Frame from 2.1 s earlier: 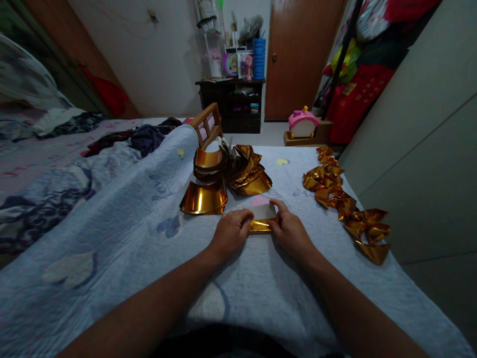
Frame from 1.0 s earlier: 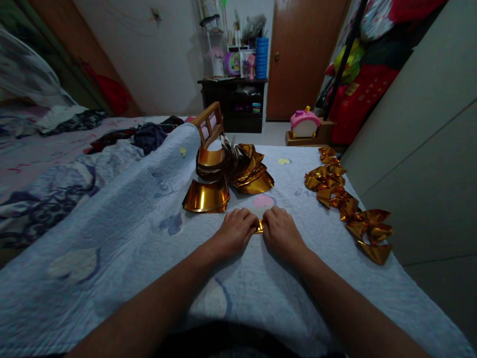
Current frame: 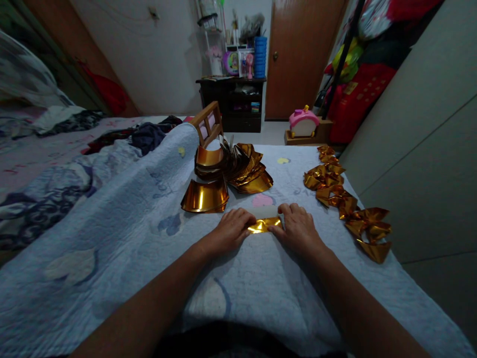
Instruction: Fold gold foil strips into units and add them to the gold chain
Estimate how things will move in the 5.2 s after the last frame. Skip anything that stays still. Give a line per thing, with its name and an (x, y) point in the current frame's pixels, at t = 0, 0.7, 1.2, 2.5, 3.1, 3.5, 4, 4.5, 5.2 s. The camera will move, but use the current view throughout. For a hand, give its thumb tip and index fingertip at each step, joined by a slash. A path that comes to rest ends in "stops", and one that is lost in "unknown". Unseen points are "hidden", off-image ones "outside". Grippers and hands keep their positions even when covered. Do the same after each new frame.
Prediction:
left hand: (250, 231)/(254, 227) (255, 236)/(254, 228) (256, 227)/(254, 228) (243, 225)/(251, 227) (258, 239)/(259, 239) (260, 234)/(258, 238) (259, 234)/(255, 237) (259, 234)/(257, 235) (259, 234)/(257, 233)
right hand: (271, 225)/(278, 215) (285, 229)/(278, 220) (277, 228)/(268, 226) (265, 237)/(262, 238) (265, 236)/(265, 240) (265, 232)/(267, 237) (265, 231)/(268, 235) stops

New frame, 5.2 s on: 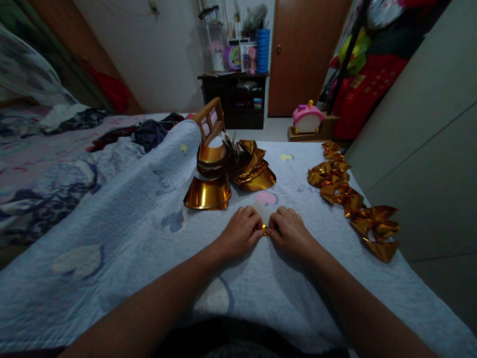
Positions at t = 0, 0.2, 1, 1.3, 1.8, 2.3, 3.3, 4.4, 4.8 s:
gold foil sheet with white backing: (265, 222) (264, 222) (267, 222) (267, 221) (263, 221) (265, 215) (268, 223) (267, 209) (268, 211)
left hand: (263, 231)/(260, 231) (262, 231)/(260, 229) (260, 230)/(261, 230) (258, 231)/(261, 231) (257, 232)/(262, 206) (260, 230)/(262, 198) (265, 222)/(262, 225) (254, 227)/(260, 200) (256, 223)/(264, 220)
right hand: (269, 228)/(271, 230) (268, 229)/(271, 230) (271, 230)/(278, 223) (276, 231)/(280, 224) (265, 230)/(266, 212) (267, 230)/(265, 199) (275, 210)/(275, 206) (270, 222)/(272, 203) (276, 210)/(285, 194)

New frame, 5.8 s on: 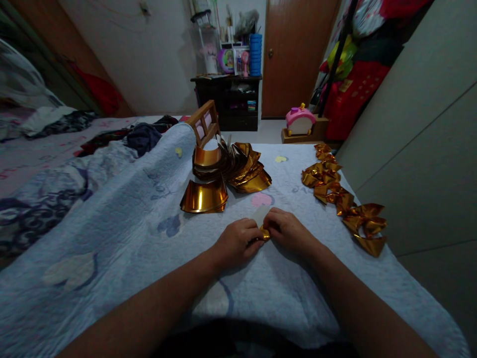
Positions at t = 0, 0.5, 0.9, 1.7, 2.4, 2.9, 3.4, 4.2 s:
left hand: (263, 241)/(266, 241) (257, 241)/(259, 236) (256, 241)/(254, 242) (256, 236)/(253, 240) stops
right hand: (271, 228)/(267, 231) (264, 237)/(263, 240) (264, 239)/(262, 242) (262, 234)/(264, 237) (264, 231)/(264, 235) (263, 230)/(264, 235) (262, 230)/(261, 234) (261, 232)/(262, 225)

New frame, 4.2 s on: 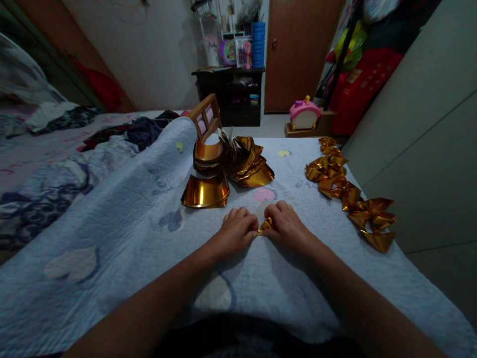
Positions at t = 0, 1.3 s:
right hand: (264, 227)/(265, 221) (277, 215)/(276, 210)

